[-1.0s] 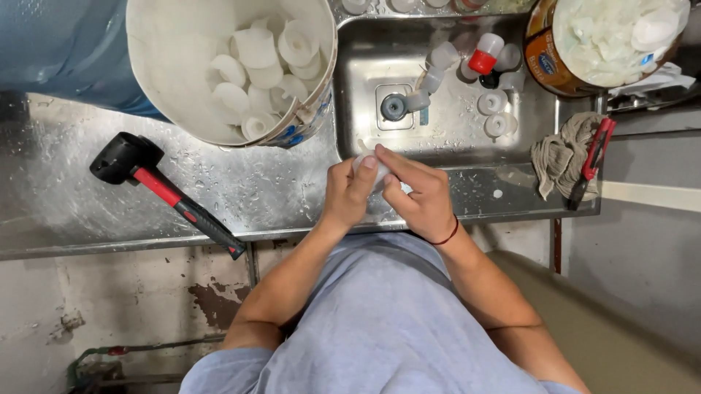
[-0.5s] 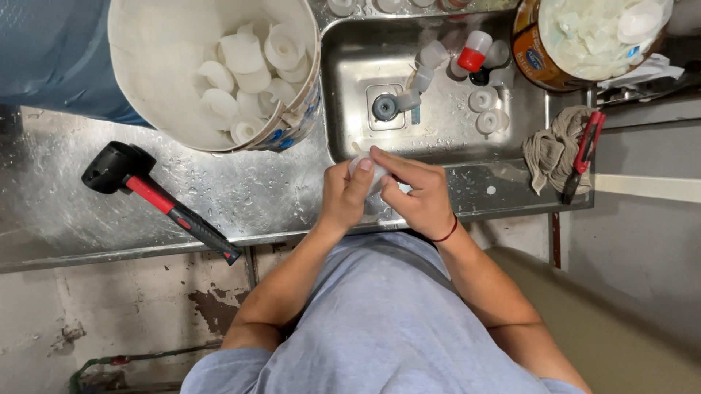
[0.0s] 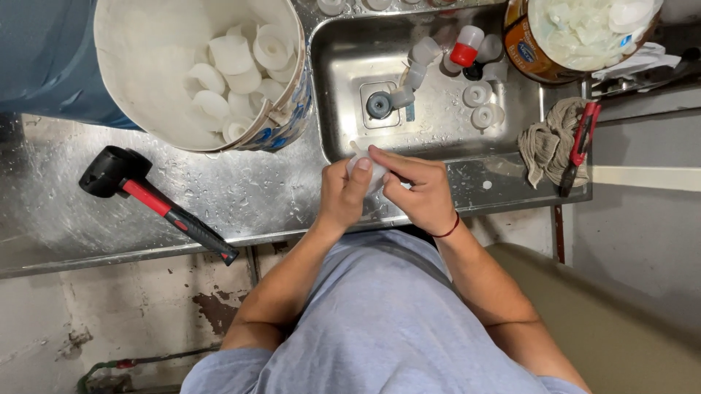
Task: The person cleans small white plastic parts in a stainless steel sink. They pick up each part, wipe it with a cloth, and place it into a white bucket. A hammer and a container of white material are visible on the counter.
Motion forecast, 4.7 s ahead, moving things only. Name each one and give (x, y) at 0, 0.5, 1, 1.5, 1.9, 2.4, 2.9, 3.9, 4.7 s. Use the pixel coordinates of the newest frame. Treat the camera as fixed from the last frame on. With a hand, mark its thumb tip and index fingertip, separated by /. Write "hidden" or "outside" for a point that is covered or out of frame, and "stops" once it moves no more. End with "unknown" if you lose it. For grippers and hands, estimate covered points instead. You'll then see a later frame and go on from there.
small white plastic cap: (366, 172) (367, 174) (367, 174) (366, 172) (367, 173) (369, 168) (214, 67) hidden hidden
small white plastic cap: (476, 94) (476, 94) (476, 94) (476, 94) (476, 94) (476, 94) (476, 94) (471, 90) (473, 123)
left hand: (365, 157)/(359, 191) (364, 160)/(357, 194) (365, 160)/(356, 196) (367, 158)/(357, 194) (370, 158)/(359, 194) (371, 154)/(370, 162) (205, 171)/(106, 125) (463, 106)/(448, 114) (446, 125)/(444, 139)
right hand: (387, 175)/(375, 153) (384, 182)/(374, 157) (382, 184)/(378, 159) (384, 177)/(376, 158) (384, 181)/(379, 157) (391, 179)/(386, 153) (443, 192)/(439, 182) (643, 55)/(648, 43) (480, 137)/(481, 133)

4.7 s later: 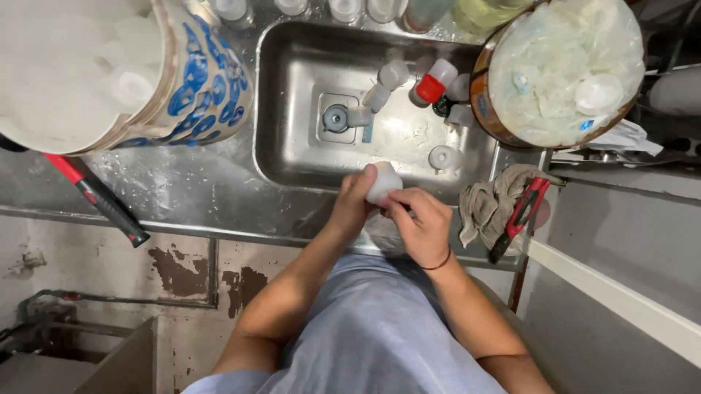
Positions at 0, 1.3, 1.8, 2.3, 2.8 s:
small white plastic cap: (382, 183) (55, 97) hidden hidden hidden
small white plastic cap: (442, 158) (442, 158) (442, 158) (429, 157) (383, 176)
left hand: (374, 169)/(377, 180) (186, 171)/(188, 148) (423, 168)/(430, 165) (430, 167)/(413, 167) (373, 177)/(389, 176)
right hand: (389, 198)/(388, 195) (377, 235)/(378, 226) (472, 248)/(469, 239) (600, 130)/(597, 120) (587, 154)/(592, 151)

